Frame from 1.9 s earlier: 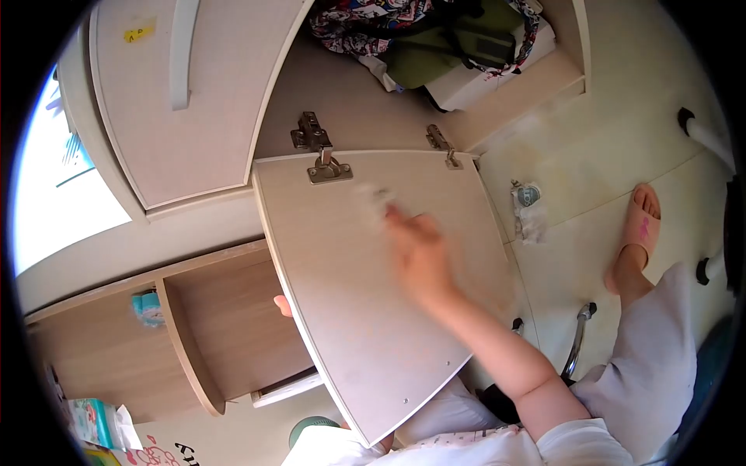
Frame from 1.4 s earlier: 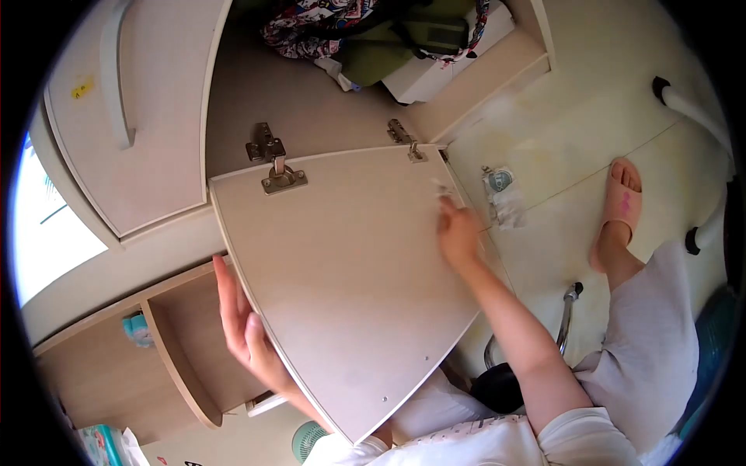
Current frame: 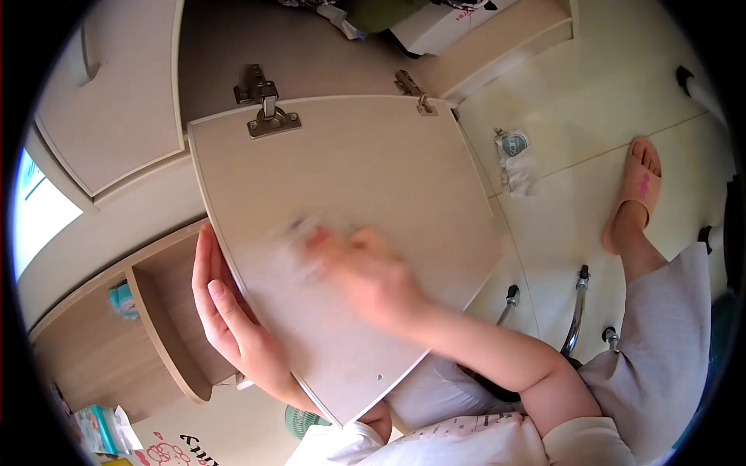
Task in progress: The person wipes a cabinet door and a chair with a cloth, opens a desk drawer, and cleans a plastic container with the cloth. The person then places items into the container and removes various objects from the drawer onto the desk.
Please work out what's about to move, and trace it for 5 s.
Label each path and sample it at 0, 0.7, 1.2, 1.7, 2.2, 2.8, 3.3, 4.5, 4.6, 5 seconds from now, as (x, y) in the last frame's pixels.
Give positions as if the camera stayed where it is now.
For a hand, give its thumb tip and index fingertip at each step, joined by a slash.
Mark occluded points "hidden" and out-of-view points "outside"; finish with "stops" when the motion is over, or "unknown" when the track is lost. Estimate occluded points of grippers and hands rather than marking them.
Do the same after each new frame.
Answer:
crumpled white cloth: (305, 242) (247, 305) (484, 186) (303, 295) (482, 201) (410, 242) (371, 265) (379, 376) (378, 361) (389, 290)
beige cabinet door: (344, 233) (348, 254) (358, 263) (372, 263) (366, 276) (364, 277) stops
left hand: (207, 282)/(203, 234) (182, 313)/(199, 237) (201, 319)/(216, 235) (216, 370)/(231, 251) (286, 361)/(243, 295) (277, 405)/(260, 316) (254, 417)/(258, 322) (255, 412)/(264, 321) (256, 408)/(268, 319) (273, 377)/(263, 324)
right hand: (344, 268)/(319, 248) (299, 329)/(267, 314) (482, 207)/(475, 190) (341, 317)/(320, 300) (486, 230)/(479, 216) (427, 263)/(416, 250) (403, 291)/(388, 283) (400, 369)/(383, 368) (399, 349)/(381, 347) (412, 318)/(394, 323)

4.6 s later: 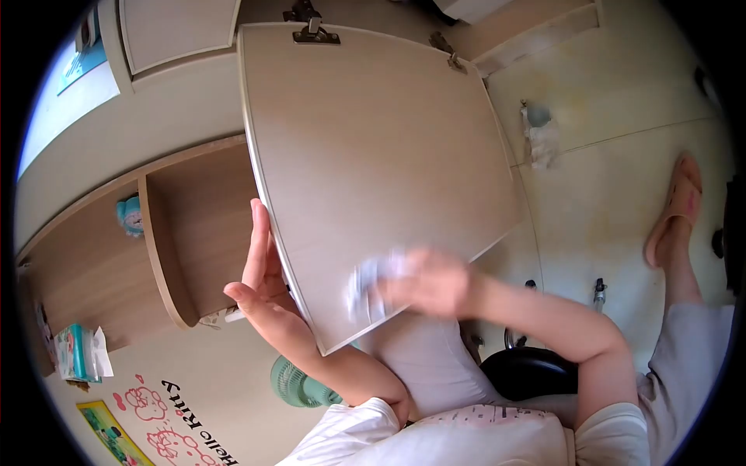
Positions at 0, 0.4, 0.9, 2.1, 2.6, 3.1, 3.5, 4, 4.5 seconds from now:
crumpled white cloth: (373, 288) (398, 215) (423, 263) (459, 232) (506, 171) (519, 207) (526, 213) (519, 185) (525, 206)
beige cabinet door: (373, 169) (368, 174) (370, 171) (384, 165) (381, 165) (380, 163) (387, 164) stops
left hand: (216, 286)/(263, 207) (247, 258)/(256, 211) (265, 253)/(251, 212) (253, 258)/(250, 215) (253, 260)/(250, 213) (252, 261)/(249, 216) (248, 265)/(245, 219) stops
right hand: (399, 280)/(379, 269) (419, 252)/(398, 251) (446, 265)/(431, 270) (484, 247)/(472, 230) (509, 199)/(505, 180) (518, 216)/(517, 206) (524, 216)/(518, 209) (514, 175)/(509, 177) (524, 203)/(517, 204)

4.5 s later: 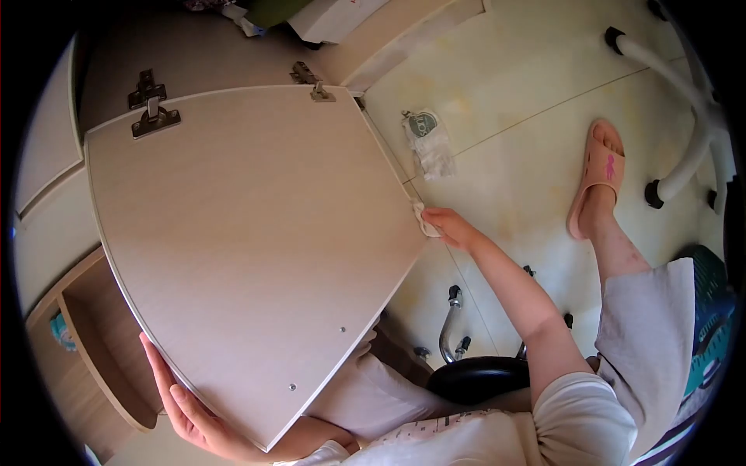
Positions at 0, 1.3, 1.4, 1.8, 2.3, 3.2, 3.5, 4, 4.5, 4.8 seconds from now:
crumpled white cloth: (424, 219) (81, 257) (69, 216) (155, 421) outside hidden hidden hidden hidden hidden
beige cabinet door: (256, 245) (278, 245) (291, 258) (190, 201) (264, 171) outside outside outside stops
left hand: (164, 392)/(144, 341) (167, 429)/(121, 358) (172, 437)/(112, 355) unknown
right hand: (423, 216)/(416, 218) (114, 273)/(91, 265) (88, 230)/(75, 222) outside/(174, 434) unknown

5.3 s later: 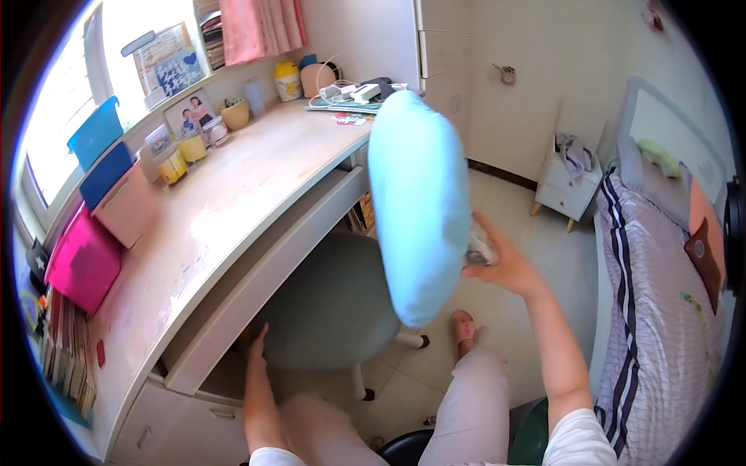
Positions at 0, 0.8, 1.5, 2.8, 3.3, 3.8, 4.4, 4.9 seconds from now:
crumpled white cloth: (479, 248) (431, 182) (407, 152) (516, 128) (493, 120) (488, 124) (486, 131) (515, 151)
blue swivel chair: (379, 262) (319, 194) (286, 261) (292, 310) stops
beige desk drawer: (394, 143) (394, 143) (395, 144) (457, 142) (454, 137) (453, 127) (452, 135) (468, 163)
left hand: (268, 324)/(258, 328) (266, 364)/(266, 371) (348, 312)/(335, 331) (511, 172)/(501, 168) (501, 165)/(491, 155) (488, 141)/(476, 133) (493, 142)/(476, 141) (518, 163)/(510, 167)
right hand: (455, 277)/(461, 222) (345, 289)/(322, 286) (415, 150)/(401, 143) (519, 130)/(510, 132) (492, 125)/(480, 123) (489, 126)/(485, 128) (480, 133)/(486, 134) (515, 155)/(507, 154)

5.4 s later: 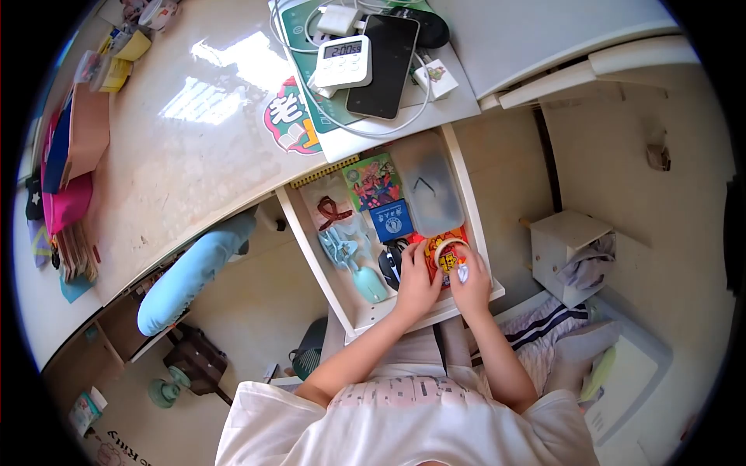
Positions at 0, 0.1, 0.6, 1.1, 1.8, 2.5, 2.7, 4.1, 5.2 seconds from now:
crumpled white cloth: (462, 271) (462, 261) (448, 252) (448, 293) (275, 222) (247, 200) (244, 204) (224, 213) (225, 133)
translucent plastic container with hinged lid: (428, 184) (428, 184) (425, 183) (424, 203) (200, 168) (185, 176) (172, 183) (169, 151) (177, 78)
black sunglasses: hidden hidden hidden hidden hidden hidden hidden (199, 131) (175, 150)
white marker with black cap: hidden hidden hidden hidden hidden hidden hidden (203, 126) (171, 136)
white and red plastic packet: hidden hidden hidden hidden hidden hidden hidden (220, 177) (197, 122)
left hand: (438, 270)/(423, 240) (436, 261)/(420, 232) (439, 234)/(410, 216) (450, 236)/(413, 211) (224, 182)/(234, 178) (205, 188)/(209, 185) (199, 199)/(191, 195) (186, 180)/(178, 162) (173, 180)/(157, 177)
right hand: (454, 268)/(462, 244) (451, 256)/(466, 229) (454, 222)/(444, 224) (452, 254)/(446, 253) (239, 193)/(254, 178) (245, 214)/(212, 153) (236, 217)/(215, 153) (216, 188)/(224, 167) (214, 93)/(231, 100)

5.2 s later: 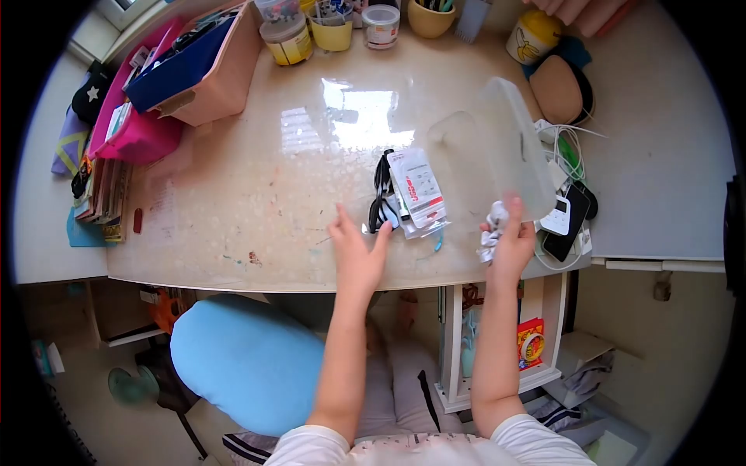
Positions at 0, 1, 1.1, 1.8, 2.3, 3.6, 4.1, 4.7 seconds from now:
crumpled white cloth: (493, 231) (519, 276) (518, 282) (483, 259) (479, 265) (332, 273) (297, 250) (285, 263)
blue swivel chair: (251, 361) (252, 387) (249, 395) hidden hidden hidden hidden hidden
translucent plastic container with hinged lid: (490, 157) (491, 213) (486, 218) (445, 205) (448, 205) (314, 238) (309, 243) (305, 239)
left hand: (382, 228)/(340, 208) (296, 397)/(274, 378) (293, 400)/(275, 381) (322, 231)/(323, 197) (316, 233)/(320, 199) (280, 287)/(271, 200) (276, 282)/(275, 203) (275, 281)/(279, 204)
right hand: (515, 200)/(502, 205) (545, 238)/(517, 239) (541, 243)/(513, 247) (500, 229)/(474, 233) (494, 239)/(472, 237) (339, 281)/(357, 265) (300, 262)/(295, 248) (293, 272)/(288, 264)

